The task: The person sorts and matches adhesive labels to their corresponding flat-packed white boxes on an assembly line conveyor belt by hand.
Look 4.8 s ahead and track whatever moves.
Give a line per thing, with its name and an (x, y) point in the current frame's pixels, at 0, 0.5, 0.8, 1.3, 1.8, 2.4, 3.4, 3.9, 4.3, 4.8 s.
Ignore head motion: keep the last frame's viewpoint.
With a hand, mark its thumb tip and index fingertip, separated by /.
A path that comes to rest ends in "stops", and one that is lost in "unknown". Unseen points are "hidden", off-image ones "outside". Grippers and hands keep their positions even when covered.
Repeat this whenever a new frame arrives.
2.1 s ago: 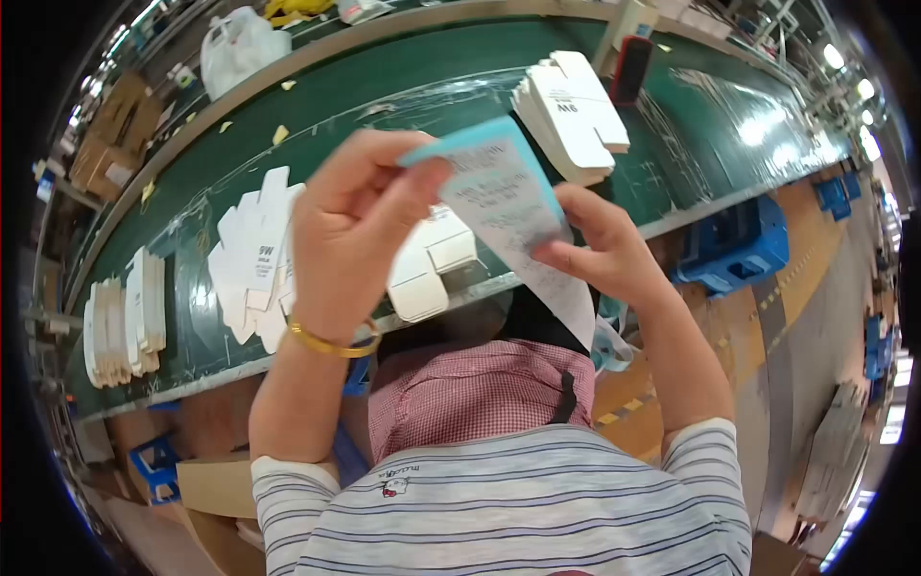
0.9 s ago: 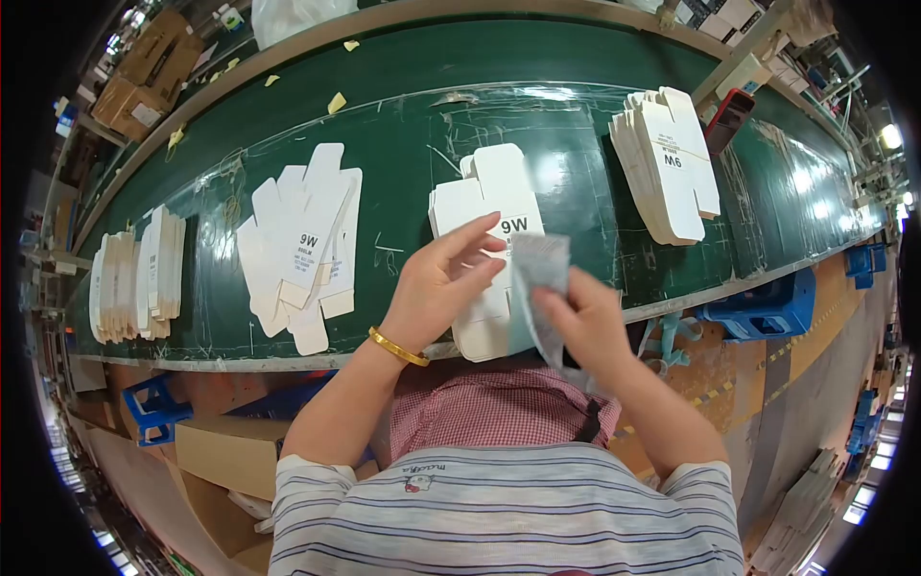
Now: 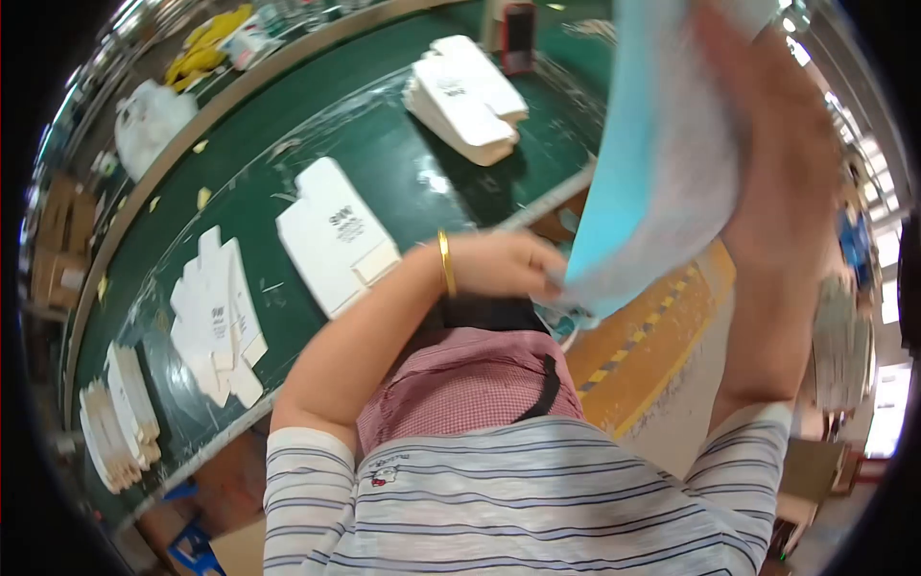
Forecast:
label strip with blue backing: (662, 173) (373, 279) (380, 271) (389, 266) (390, 263) (388, 263) (390, 267) (433, 304) (438, 308) (372, 382)
flat white 9W box: (338, 238) (338, 238) (338, 238) (338, 238) (338, 238) (338, 238) (338, 238) (338, 238) (336, 231) (184, 334)
left hand: (547, 288)/(560, 284) (285, 288)/(289, 268) (313, 273)/(318, 246) (323, 267)/(327, 240) (327, 271)/(335, 237) (327, 268)/(335, 236) (332, 255)/(344, 224) (352, 258)/(351, 225) (357, 256)/(350, 253) (292, 337)/(288, 325)
right hand: (600, 155)/(577, 141) (359, 259)/(356, 271) (370, 256)/(369, 269) (381, 253)/(378, 263) (381, 250)/(377, 261) (379, 250)/(377, 263) (381, 258)/(380, 266) (428, 306)/(423, 304) (437, 309)/(428, 305) (212, 434)/(218, 420)

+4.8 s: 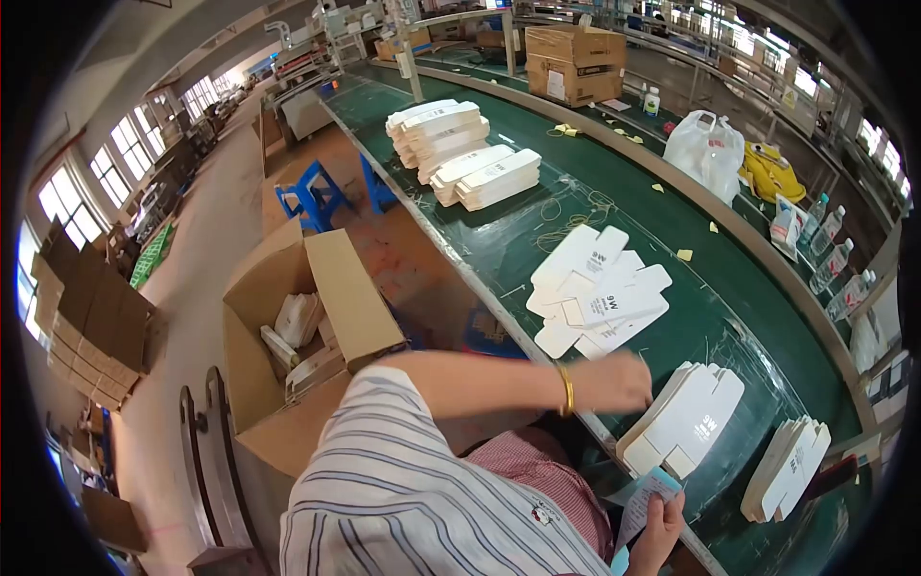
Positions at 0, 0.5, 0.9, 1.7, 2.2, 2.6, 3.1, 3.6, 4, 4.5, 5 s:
label strip with blue backing: (645, 507) (662, 496) (667, 501) (674, 481) (677, 472) (679, 471) (679, 471) (677, 473) (671, 477) (653, 508) (654, 516)
left hand: (637, 412)/(642, 403) (666, 483)/(679, 471) (678, 476)/(686, 471) (684, 423)/(698, 418) (678, 424)/(700, 424) (679, 425)/(701, 423) (680, 425)/(702, 423) (680, 425)/(703, 424) (683, 427)/(706, 428) (681, 438)/(701, 439) (681, 441)/(687, 439)
right hand: (565, 345)/(572, 348) (660, 499)/(663, 492) (624, 405)/(624, 413) (688, 470)/(674, 472) (691, 458)/(677, 457) (692, 456)/(680, 455) (694, 455)/(680, 454) (690, 457)/(679, 456) (683, 465)/(670, 470) (654, 523)/(642, 528) (656, 526)/(643, 531)

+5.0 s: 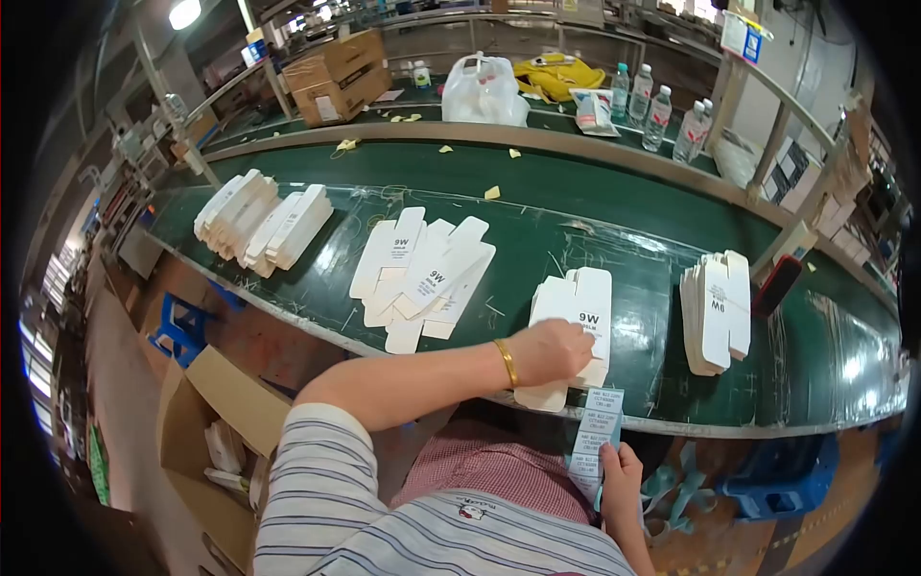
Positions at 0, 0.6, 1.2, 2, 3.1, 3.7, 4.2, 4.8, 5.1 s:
label strip with blue backing: (596, 436) (577, 418) (592, 431) (584, 407) (587, 380) (588, 385) (582, 403) (550, 440) (568, 452)
flat white 9W box: (571, 328) (398, 265) stops
left hand: (565, 360)/(570, 355) (539, 417)/(555, 387) (573, 432)/(592, 395) (566, 378)/(573, 366) (556, 348)/(575, 330) (558, 348)/(580, 331) (562, 345)/(582, 333) (568, 350)/(583, 344) (580, 368)/(595, 348)
right hand: (604, 444)/(596, 455) (586, 442)/(587, 442) (589, 429)/(600, 395) (589, 393)/(586, 400) (596, 349)/(583, 359) (594, 354)/(581, 365) (593, 401)/(582, 415) (585, 465)/(582, 477) (583, 475)/(579, 478)

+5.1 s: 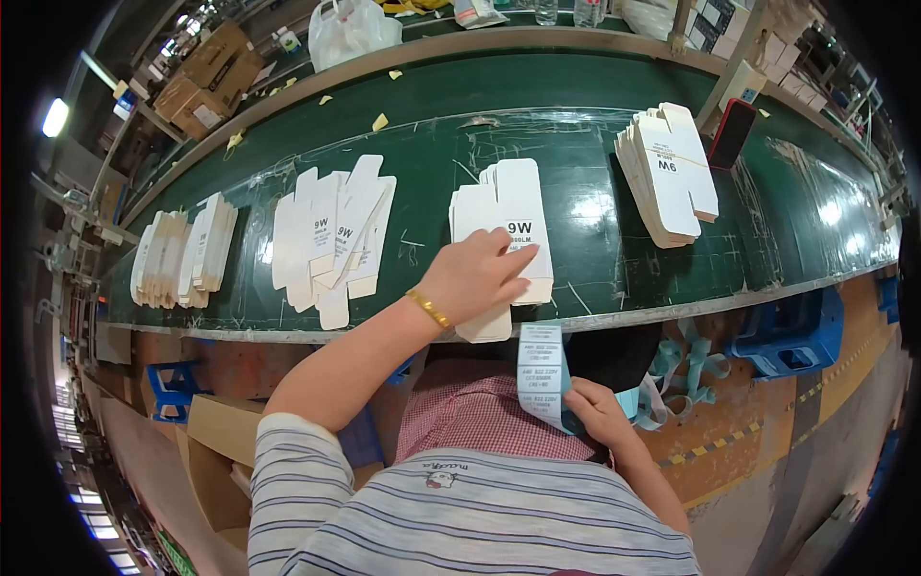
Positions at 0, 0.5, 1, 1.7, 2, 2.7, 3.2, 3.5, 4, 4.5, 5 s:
label strip with blue backing: (541, 374) (548, 377) (533, 401) (560, 354) (546, 357) (536, 349) (532, 339) (527, 329) (538, 310) (533, 303) (532, 298)
flat white 9W box: (502, 242) (478, 245) (330, 226) stops
left hand: (517, 281)/(528, 252) (449, 268)/(455, 262) (500, 413)/(514, 364) (477, 310)/(492, 277) (512, 344)/(532, 321) (519, 342)/(526, 322) (514, 322)/(520, 303) (505, 308)/(509, 297) (467, 287)/(473, 259) (476, 266)/(490, 246) (474, 268)/(497, 244)
right hand: (566, 397)/(564, 399) (534, 413)/(523, 394) (544, 388)/(531, 376) (563, 366)/(560, 357) (554, 360)/(553, 341) (539, 340)/(546, 335) (536, 324)/(541, 323) (530, 322)/(541, 324) (540, 283)/(527, 287) (534, 272)/(522, 279) (533, 271)/(521, 278)

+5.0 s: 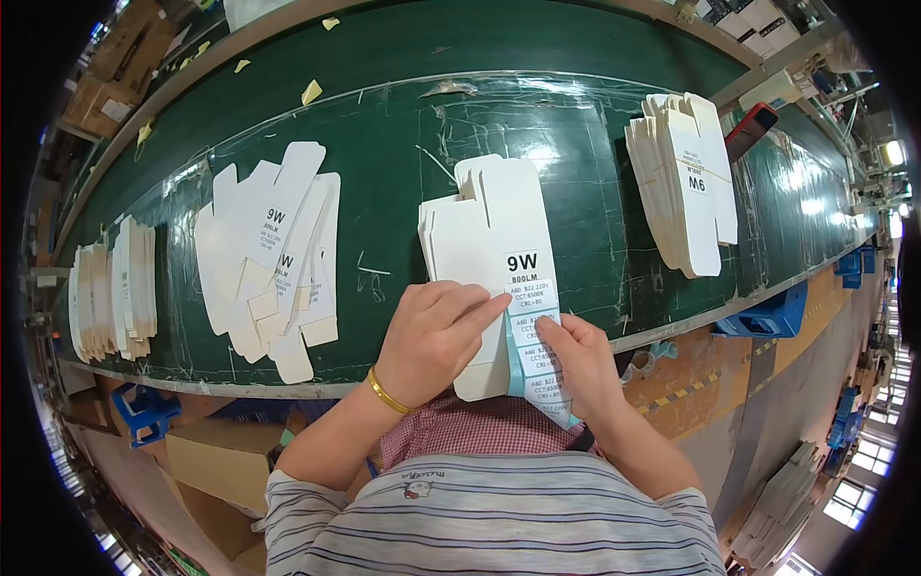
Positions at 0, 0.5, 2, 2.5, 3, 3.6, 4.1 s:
label strip with blue backing: (541, 353) (542, 354) (548, 431) (537, 431) (545, 430) (541, 366) (540, 359)
flat white 9W box: (491, 272) (491, 272) (470, 272) (241, 247) stops
left hand: (471, 327)/(503, 301) (475, 326)/(507, 299) (492, 368)/(496, 358) (518, 444)/(527, 413) (523, 407)/(533, 391) (479, 331)/(497, 312) (477, 332)/(507, 308)
right hand: (542, 321)/(524, 324) (541, 321)/(522, 324) (546, 421)/(537, 412) (539, 426)/(537, 410) (541, 404)/(536, 393) (543, 334)/(524, 340) (540, 322)/(523, 335)

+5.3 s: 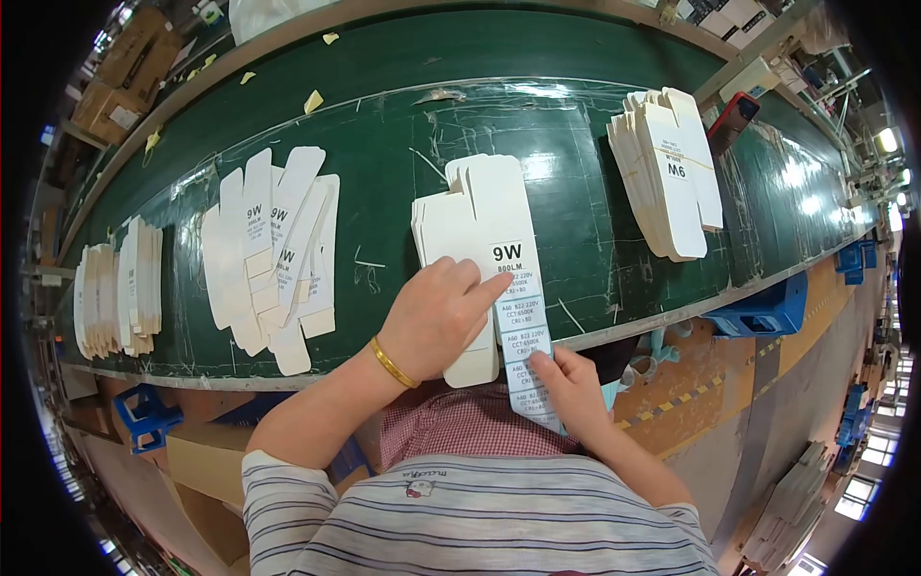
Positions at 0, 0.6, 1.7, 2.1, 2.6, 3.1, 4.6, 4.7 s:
label strip with blue backing: (528, 353) (543, 412) (540, 413) (528, 386) (517, 346) (514, 344) (514, 355) (512, 382)
flat white 9W box: (479, 265) (479, 257) (262, 250) stops
left hand: (479, 305)/(507, 279) (508, 329)/(509, 322) (516, 410)/(528, 384) (500, 358)/(510, 337) (452, 313)/(465, 295) (444, 316)/(477, 288) (464, 299)/(492, 275) (466, 300)/(491, 278)
right hand: (533, 359)/(524, 368) (549, 408)/(537, 411) (537, 401)/(535, 388) (527, 373)/(523, 375) (521, 326)/(503, 337) (517, 319)/(500, 332) (522, 362)/(509, 367) (529, 382)/(516, 382)

